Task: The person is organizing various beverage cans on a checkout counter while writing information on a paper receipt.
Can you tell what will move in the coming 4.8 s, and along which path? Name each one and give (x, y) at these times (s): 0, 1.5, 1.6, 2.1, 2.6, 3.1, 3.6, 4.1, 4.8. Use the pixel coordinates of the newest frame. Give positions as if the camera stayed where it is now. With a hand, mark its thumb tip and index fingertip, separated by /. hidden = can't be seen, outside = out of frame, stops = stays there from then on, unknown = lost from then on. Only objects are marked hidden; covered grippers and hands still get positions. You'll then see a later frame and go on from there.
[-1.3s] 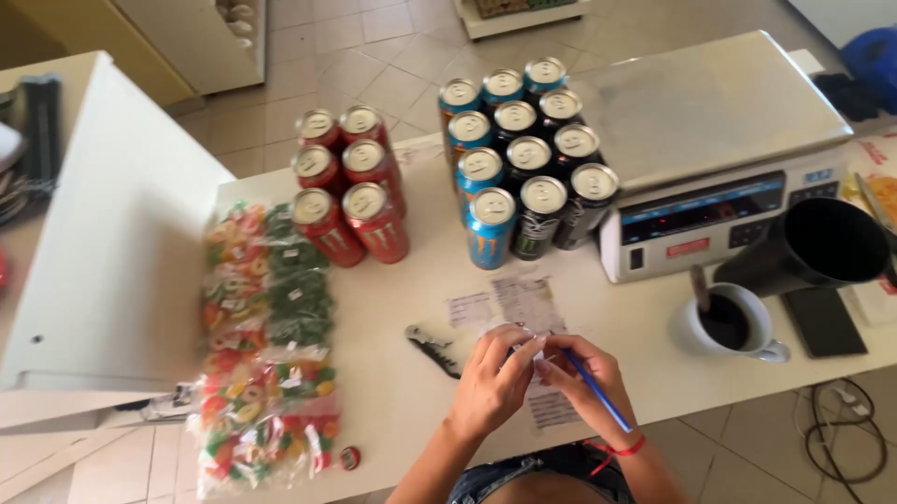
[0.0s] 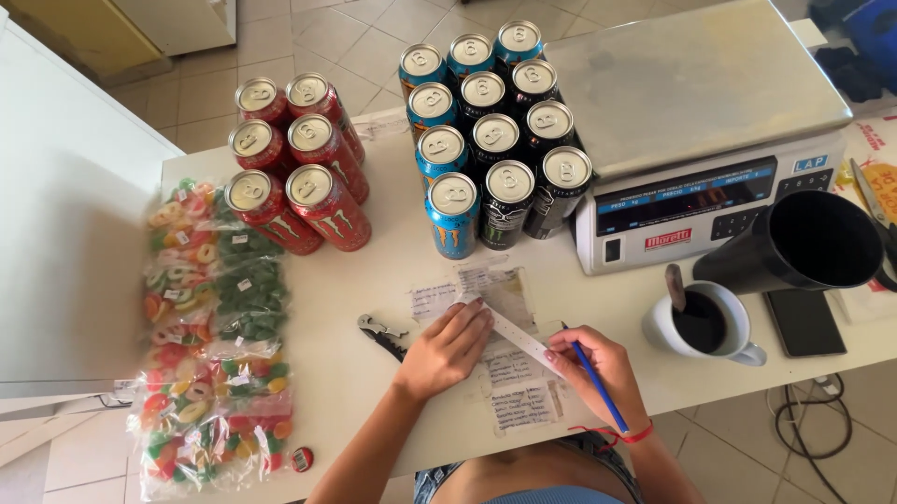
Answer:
blue ballpoint pen: (600, 386) (548, 393) (555, 392) (567, 382) (564, 353) (545, 359) (536, 365) (533, 366) (560, 330)
roll of white price labels: (468, 311) (457, 325) (473, 334) (465, 337) (483, 333) (440, 327) (432, 310) (429, 301) (429, 298)
left hand: (483, 330)/(491, 321) (491, 331)/(493, 334) (489, 332)/(490, 327) (488, 340)/(492, 341) (505, 364)/(512, 355) (468, 330)/(468, 331) (449, 313)/(446, 292) (483, 343)/(494, 326) (499, 356)/(500, 332)
right hand: (548, 358)/(548, 348) (520, 352)/(517, 356) (534, 350)/(526, 352) (526, 335)/(523, 335) (518, 317)/(523, 334) (516, 319)/(518, 325) (511, 328)/(515, 332) (508, 324)/(521, 336) (507, 327)/(510, 319)

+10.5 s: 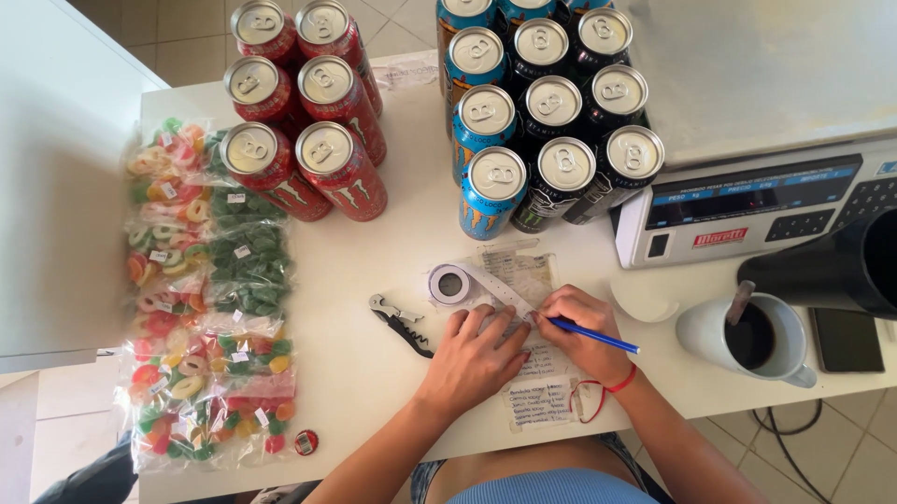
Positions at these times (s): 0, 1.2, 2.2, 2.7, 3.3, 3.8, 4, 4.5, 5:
blue ballpoint pen: (590, 333) (564, 294) stops
left hand: (525, 350)/(526, 325) (506, 337)/(497, 326) (480, 327)/(488, 320) (315, 159)/(323, 131) (315, 187)/(338, 135) (305, 214)/(337, 132) (303, 223)/(337, 135) (351, 200)/(335, 134) (375, 193)/(336, 141)
right hand: (533, 313)/(544, 319) (516, 338)/(514, 322) (570, 332)/(571, 340) (506, 317)/(504, 320) (353, 203)/(357, 205) (346, 194)/(374, 191) (350, 190)/(376, 182) (383, 215)/(390, 220) (501, 323)/(496, 327)

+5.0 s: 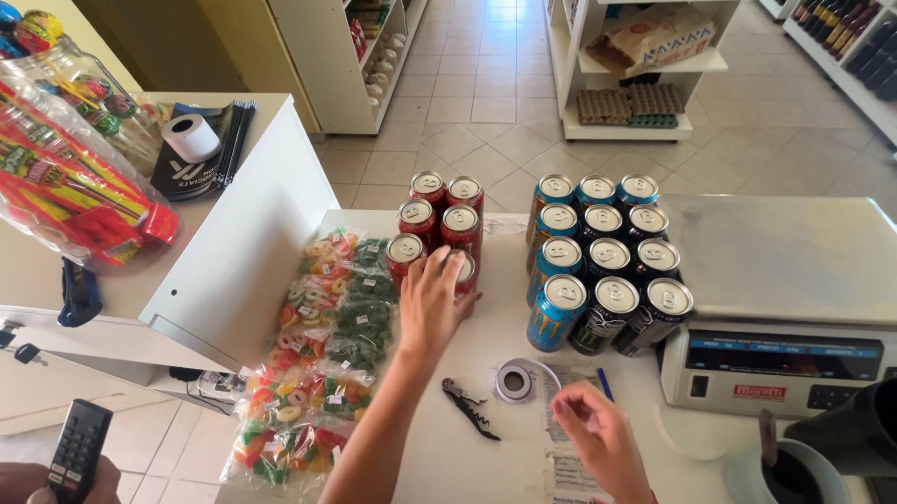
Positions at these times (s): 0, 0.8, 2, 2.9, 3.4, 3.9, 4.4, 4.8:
blue ballpoint pen: (605, 385) (605, 385) (605, 385) (605, 385) (605, 385) (636, 387) (635, 432) (630, 432)
red Monster can: (458, 284) (400, 346) (393, 344) stops
red Monster can: (405, 262) (405, 262) (470, 312) (461, 309) stops
left hand: (473, 293)/(459, 254) (412, 352)/(393, 318) (484, 319)/(464, 286) (576, 412)/(592, 409) (571, 420)/(581, 405) stops
right hand: (556, 407)/(550, 415) (569, 435)/(572, 440) (541, 403)/(568, 400) (591, 437)/(592, 419) (600, 437)/(600, 436) (641, 433)/(643, 429) (587, 433)/(587, 430) (580, 429)/(590, 440)

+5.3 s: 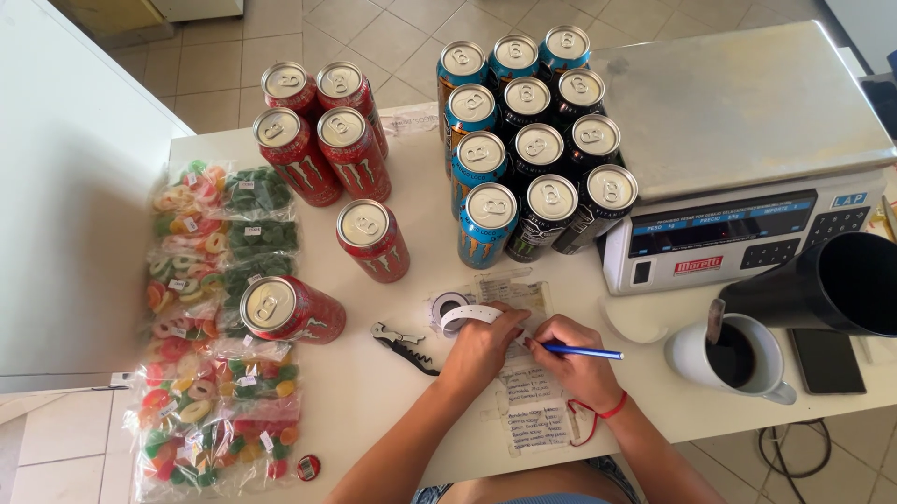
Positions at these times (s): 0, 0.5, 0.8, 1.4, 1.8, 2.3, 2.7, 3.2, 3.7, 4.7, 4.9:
blue ballpoint pen: (577, 350) (577, 352) (580, 350) (580, 351) (580, 350) (580, 349) (582, 349) (583, 348) (590, 325) (539, 381) (539, 381)
left hand: (519, 326)/(529, 314) (517, 325)/(529, 314) (516, 325)/(528, 315) (518, 326)/(529, 315) (517, 326)/(529, 316) (516, 326)/(528, 315) (517, 326)/(527, 317) (516, 327)/(527, 318) (515, 325)/(529, 317) (513, 333)/(500, 279) (514, 334)/(497, 281)
right hand: (524, 340)/(536, 348) (522, 341)/(536, 347) (524, 341)/(540, 348) (526, 339)/(537, 345) (525, 338)/(539, 347) (529, 336)/(541, 343) (528, 337)/(543, 345) (534, 335)/(547, 342) (560, 329)/(568, 340) (523, 348)/(517, 344) (524, 347)/(519, 341)

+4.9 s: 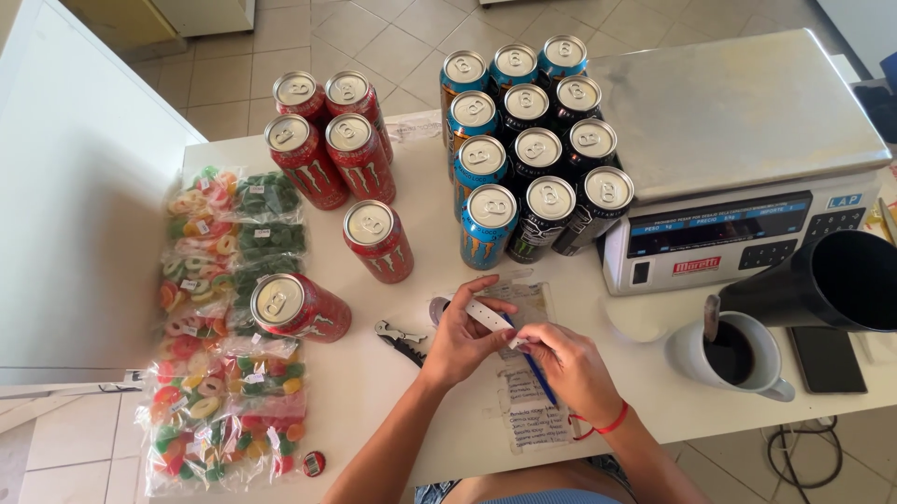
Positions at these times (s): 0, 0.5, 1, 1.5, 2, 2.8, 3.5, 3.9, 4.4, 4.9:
red Monster can: (378, 242) (378, 242) (378, 242) (381, 240) (381, 242) (379, 242) (387, 244) (323, 246) (312, 259) (303, 256)
left hand: (515, 333)/(499, 281) (512, 327)/(496, 284) (506, 351)/(490, 310) (384, 285)/(351, 229) (369, 271)/(364, 225) (367, 254)/(376, 221) (412, 246)/(378, 186) (333, 246)/(317, 200) (322, 259)/(288, 193) (326, 304)/(265, 254)
right hand: (525, 345)/(520, 339) (530, 342)/(528, 344) (461, 306)/(465, 308) (400, 267)/(408, 262) (398, 261)/(398, 258) (416, 253)/(415, 267) (508, 320)/(506, 332) (540, 330)/(538, 341) (543, 337)/(545, 347) (542, 341)/(542, 350)

